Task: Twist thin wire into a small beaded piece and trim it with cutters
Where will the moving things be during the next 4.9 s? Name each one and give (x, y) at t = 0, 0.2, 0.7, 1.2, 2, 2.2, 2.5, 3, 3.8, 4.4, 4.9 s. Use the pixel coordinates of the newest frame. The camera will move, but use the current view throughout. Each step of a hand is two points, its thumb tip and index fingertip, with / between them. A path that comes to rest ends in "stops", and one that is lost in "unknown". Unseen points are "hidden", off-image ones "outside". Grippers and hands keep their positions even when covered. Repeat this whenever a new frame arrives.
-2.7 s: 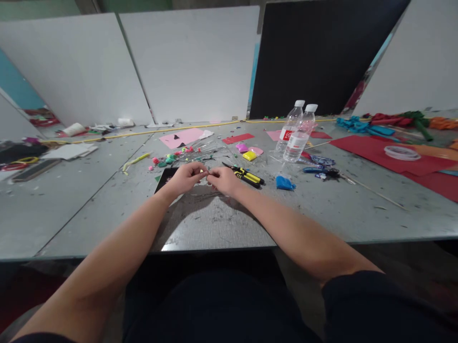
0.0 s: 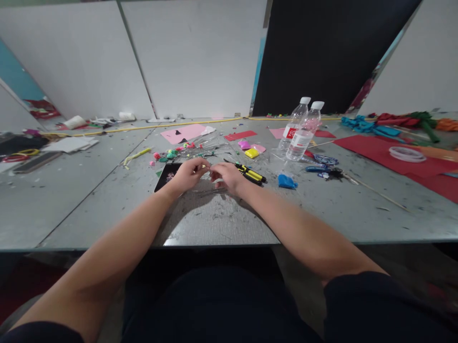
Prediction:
left hand: (208, 169)/(208, 171) (209, 169)/(208, 171) (211, 168)/(206, 170) (210, 167)/(208, 169) (213, 166)/(206, 169) (213, 168)/(209, 169) (213, 170)/(209, 172) (213, 169)/(209, 171) (213, 175)/(211, 176) (213, 178)/(211, 180) (210, 170)/(207, 169)

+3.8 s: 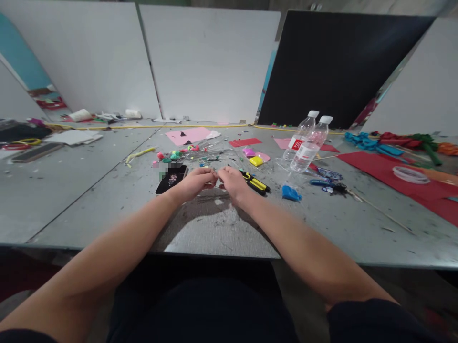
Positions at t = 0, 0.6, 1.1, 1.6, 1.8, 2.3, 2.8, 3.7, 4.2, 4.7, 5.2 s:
thin wire craft piece: (218, 176) (217, 177) (213, 174) (215, 174) (215, 174) (213, 174) (213, 172) (212, 175) (214, 177) (217, 169) (214, 164)
left hand: (217, 180)/(215, 181) (216, 183)/(214, 185) (214, 174)/(211, 174) (214, 177)/(211, 175) (215, 177)/(213, 176) (213, 176)/(209, 176) (212, 175)/(206, 177) (212, 177)/(208, 179) (212, 180)/(211, 181) (218, 170)/(213, 174) (210, 164)/(208, 162)

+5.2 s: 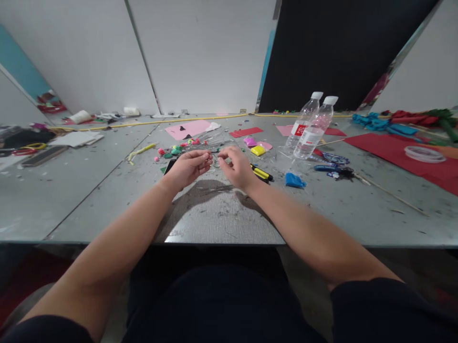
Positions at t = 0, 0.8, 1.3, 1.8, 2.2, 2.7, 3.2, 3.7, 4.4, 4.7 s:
thin wire craft piece: (215, 155) (214, 157) (214, 160) (216, 162) (215, 161) (217, 161) (216, 160) (215, 164) stops
left hand: (210, 155)/(208, 154) (211, 155)/(204, 157) (212, 162)/(205, 159) (215, 164)/(213, 164) (215, 164)/(216, 163) (216, 165)/(217, 164) (215, 161)/(214, 164) (213, 165)/(212, 166) stops

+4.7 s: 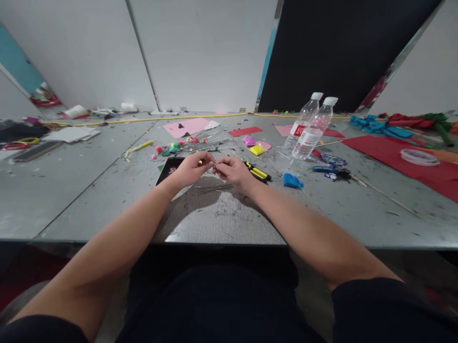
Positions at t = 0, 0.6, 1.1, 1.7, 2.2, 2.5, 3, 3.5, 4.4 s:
right hand: (213, 166)/(214, 168) (223, 156)/(222, 160) (221, 156)/(221, 158) (218, 160)/(224, 163) (221, 159)/(221, 160) (215, 157)/(219, 160) (216, 157)/(219, 160) (214, 157)/(220, 160) (217, 167)/(214, 165)

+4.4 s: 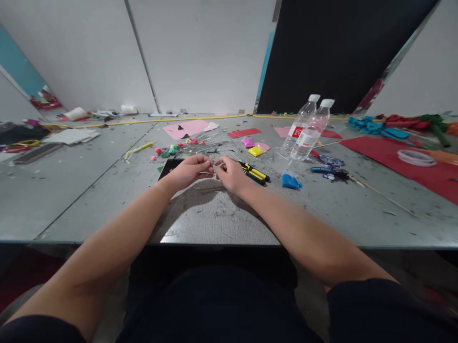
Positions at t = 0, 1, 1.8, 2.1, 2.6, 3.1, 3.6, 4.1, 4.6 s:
left hand: (213, 163)/(210, 166) (213, 163)/(205, 170) (208, 156)/(206, 162) (208, 155)/(203, 164) (210, 154)/(205, 161) (208, 159)/(208, 162) (212, 163)/(209, 170) (205, 161)/(204, 161) (207, 156)/(204, 158)
right hand: (216, 168)/(213, 167) (214, 172)/(209, 176) (208, 163)/(210, 167) (208, 165)/(209, 168) (209, 161)/(210, 164) (211, 156)/(213, 163) (211, 155)/(217, 171) (213, 159)/(215, 163) (209, 163)/(210, 168)

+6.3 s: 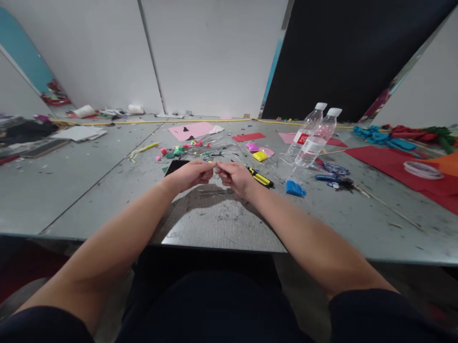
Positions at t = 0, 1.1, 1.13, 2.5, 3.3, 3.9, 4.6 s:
thin wire craft piece: (215, 167) (215, 169) (215, 170) (212, 172) (211, 169) (204, 165) (208, 169)
left hand: (219, 163)/(205, 175) (216, 168)/(214, 173) (216, 169)/(213, 174) (213, 167)/(211, 167) (212, 165)/(210, 168) (208, 160)/(206, 163) (211, 170)/(210, 172)
right hand: (213, 160)/(217, 172) (214, 167)/(218, 174) (214, 168)/(218, 176) (214, 176)/(220, 184) (213, 176)/(217, 182) (214, 190)/(214, 193) (230, 175)/(229, 175)

